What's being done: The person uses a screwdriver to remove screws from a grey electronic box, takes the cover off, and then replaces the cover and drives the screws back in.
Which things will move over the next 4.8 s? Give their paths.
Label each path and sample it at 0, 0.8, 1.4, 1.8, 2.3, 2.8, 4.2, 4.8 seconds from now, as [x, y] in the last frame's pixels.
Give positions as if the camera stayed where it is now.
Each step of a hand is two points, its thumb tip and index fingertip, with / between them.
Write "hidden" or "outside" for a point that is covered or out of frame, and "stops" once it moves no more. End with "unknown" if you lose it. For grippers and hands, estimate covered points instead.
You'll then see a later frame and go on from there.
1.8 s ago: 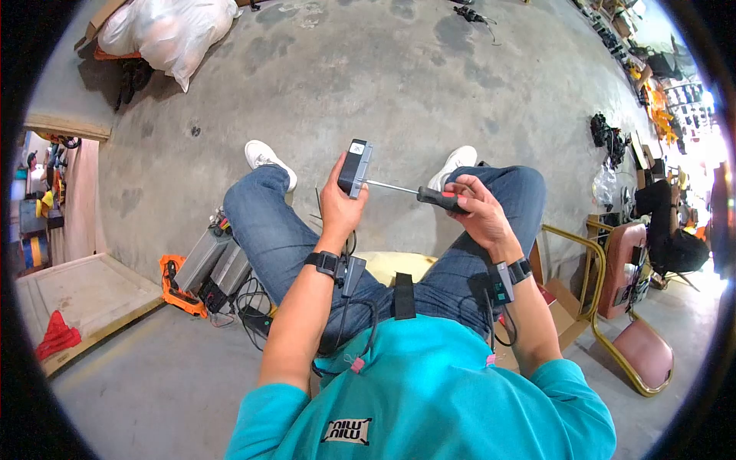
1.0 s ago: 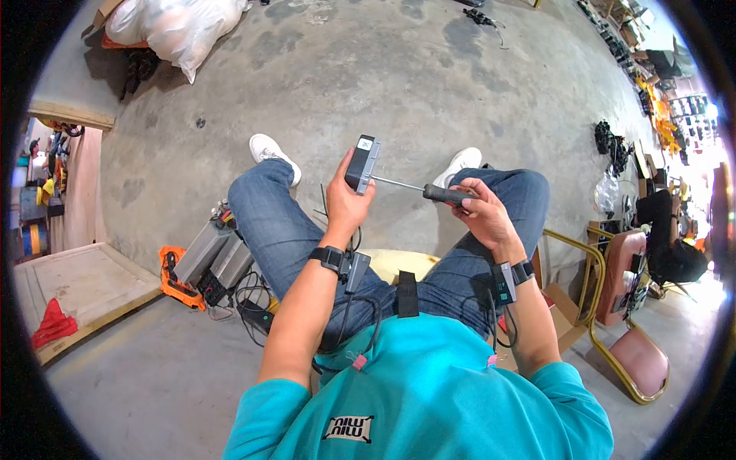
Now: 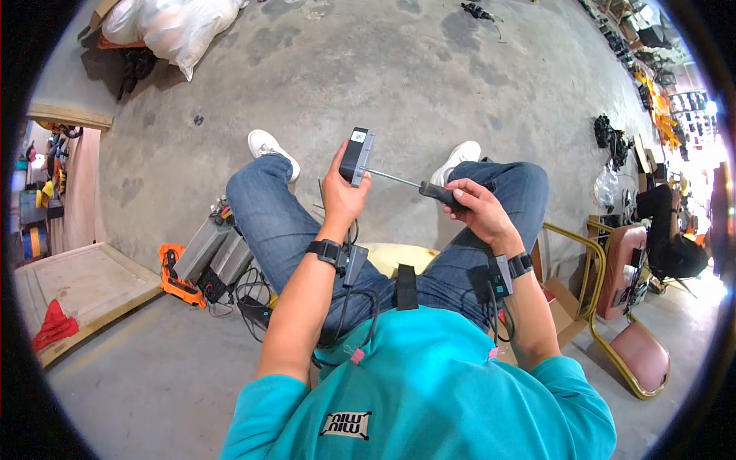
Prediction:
grey electronic box with black cables: [357, 155] [345, 147] [367, 154] [363, 154] [366, 150] [372, 146] [412, 192] [422, 205]
screwdriver with black and red handle: [423, 187] [430, 184] [426, 192] [425, 194] [452, 174] [466, 166] [483, 162] [447, 173]
left hand: [367, 174]/[349, 141] [335, 154]/[343, 148] [359, 161]/[365, 151] [355, 159]/[360, 153] [360, 152]/[370, 151] [368, 150]/[374, 145] [404, 196]/[396, 178] [419, 198]/[412, 161]
right hand: [455, 190]/[448, 187] [460, 186]/[453, 191] [455, 190]/[446, 197] [452, 189]/[445, 202] [464, 178]/[453, 190] [469, 182]/[460, 183] [475, 173]/[477, 148] [441, 204]/[433, 191]

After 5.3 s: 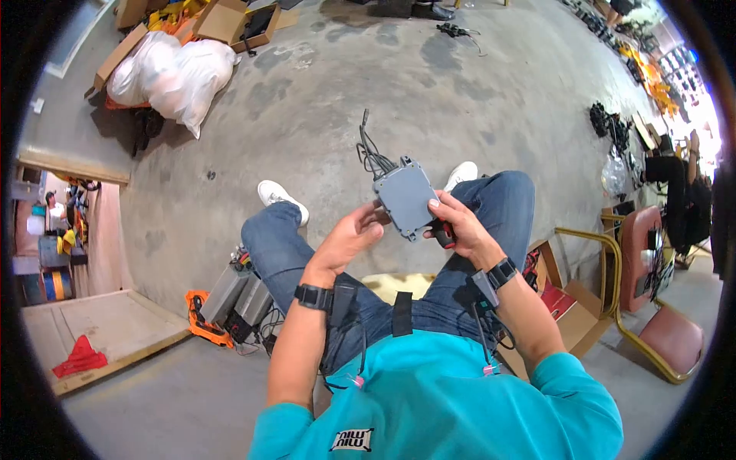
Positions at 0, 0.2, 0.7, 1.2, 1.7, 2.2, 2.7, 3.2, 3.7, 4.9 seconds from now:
grey electronic box with black cables: [407, 199] [393, 213] [383, 221] [384, 223] [386, 223] [355, 219] [343, 211] [346, 212] [351, 215] [353, 218]
screwdriver with black and red handle: [440, 230] [427, 241] [421, 249] [420, 252] [422, 252] [416, 214] [442, 201] [425, 210] [420, 211] [420, 221]
left hand: [385, 227]/[386, 207] [379, 216]/[386, 192] [387, 225]/[381, 180] [390, 225]/[377, 185] [402, 229]/[393, 193] [367, 232]/[353, 183] [352, 219]/[341, 185] [357, 223]/[344, 186] [360, 226]/[351, 190] [362, 236]/[357, 197]
right hand: [431, 199]/[420, 197] [421, 212]/[403, 210] [410, 222]/[395, 228] [408, 225]/[392, 236] [410, 224]/[396, 237] [426, 234]/[420, 213] [464, 210]/[462, 201] [456, 213]/[453, 204] [446, 216]/[444, 208] [446, 220]/[441, 229]

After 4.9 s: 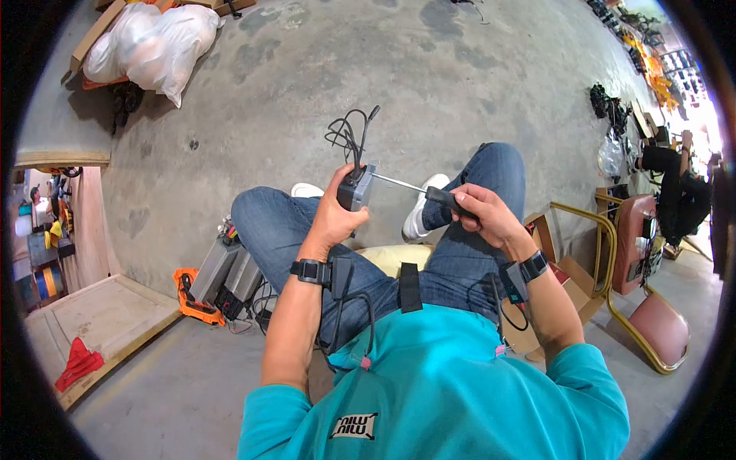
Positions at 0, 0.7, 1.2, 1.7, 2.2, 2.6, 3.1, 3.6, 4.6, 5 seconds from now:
screwdriver with black and red handle: [430, 193] [432, 197] [437, 201] [438, 213] [439, 204] [438, 210] [439, 207] [438, 206] [435, 197] [434, 196]
left hand: [366, 208]/[360, 165] [367, 210]/[361, 167] [369, 213]/[365, 170] [367, 227]/[366, 180] [367, 221]/[362, 175] [368, 223]/[365, 177] [371, 224]/[368, 178] [372, 224]/[368, 181] [372, 218]/[365, 176] [369, 217]/[361, 174]
right hand: [458, 194]/[453, 203] [464, 191]/[456, 205] [467, 199]/[452, 214] [459, 208]/[448, 235] [469, 192]/[453, 206] [460, 200]/[454, 233] [455, 214]/[453, 209] [459, 214]/[461, 214] [473, 196]/[464, 198] [473, 191]/[465, 192]

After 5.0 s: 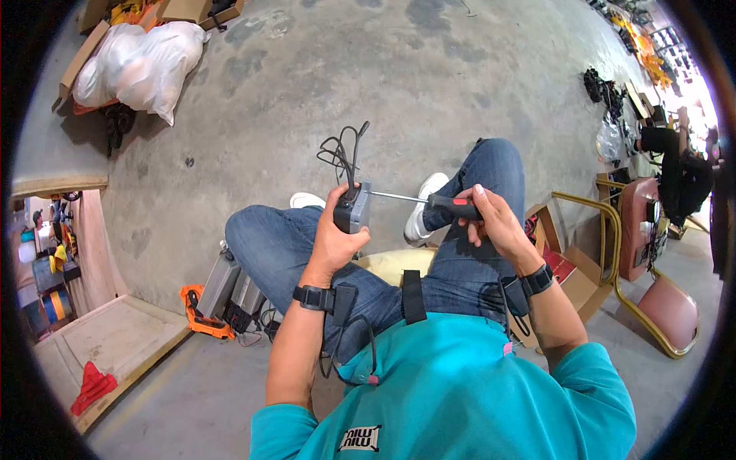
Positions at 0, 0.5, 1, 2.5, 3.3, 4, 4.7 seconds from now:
grey electronic box with black cables: [353, 208] [352, 208] [352, 208] [345, 202] stops
screwdriver with black and red handle: [431, 201] [429, 196] [428, 190] [421, 188] [418, 188] [414, 186] [413, 183]
left hand: [367, 228]/[355, 185] [366, 227]/[353, 185] [366, 226]/[353, 184] [361, 220]/[345, 180] [359, 218]/[343, 179] [358, 215]/[340, 178] [357, 215]/[338, 176]
right hand: [471, 194]/[462, 194] [468, 188]/[461, 182] [470, 183]/[466, 170] [456, 188]/[452, 180] [450, 182]/[445, 179] [445, 189]/[443, 179] [448, 180]/[443, 176]

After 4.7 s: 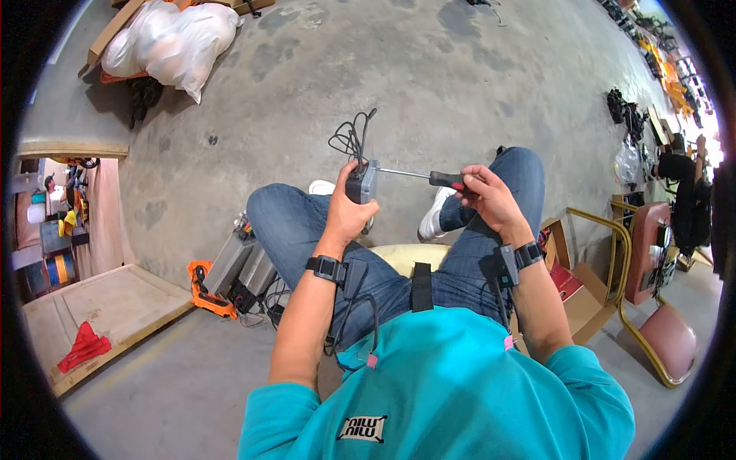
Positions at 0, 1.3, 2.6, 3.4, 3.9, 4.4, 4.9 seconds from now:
screwdriver with black and red handle: [432, 177] [437, 178] [446, 164] [432, 175] [429, 184] [431, 186] [433, 194]
left hand: [375, 201]/[360, 162] [355, 192]/[372, 163] [368, 183]/[383, 161] [371, 191]/[357, 156] [373, 195]/[361, 156] [372, 194]/[361, 155] [371, 201]/[364, 161]
right hand: [467, 177]/[462, 173] [472, 176]/[462, 181] [479, 170]/[468, 174] [462, 179]/[457, 172] [457, 190]/[452, 180] [462, 185]/[453, 184] [465, 185]/[457, 205]

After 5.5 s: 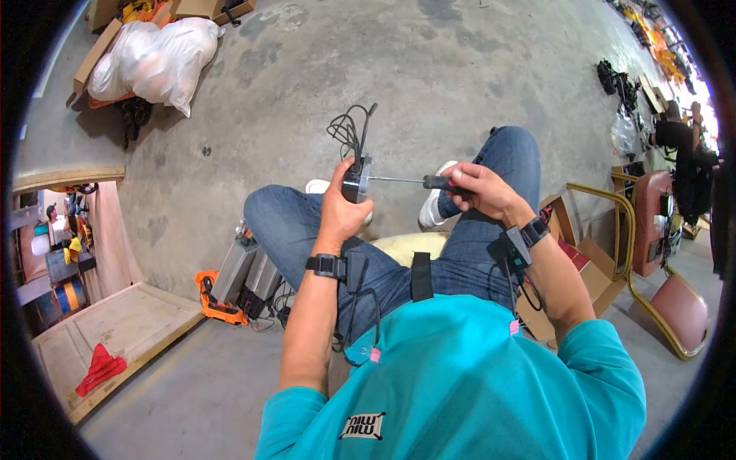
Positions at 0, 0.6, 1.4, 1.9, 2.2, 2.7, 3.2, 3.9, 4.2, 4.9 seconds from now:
screwdriver with black and red handle: [427, 182] [423, 176] [423, 172] [423, 173] [423, 175] [425, 169] [424, 167] [421, 168] stops
right hand: [453, 175]/[445, 175] [453, 169]/[450, 168] [461, 151]/[453, 155] [457, 163]/[453, 155] [453, 163]/[449, 164] [463, 147]/[455, 149] [465, 144]/[453, 144] [458, 151]/[449, 158] [451, 161]/[446, 170] [449, 164]/[445, 160]

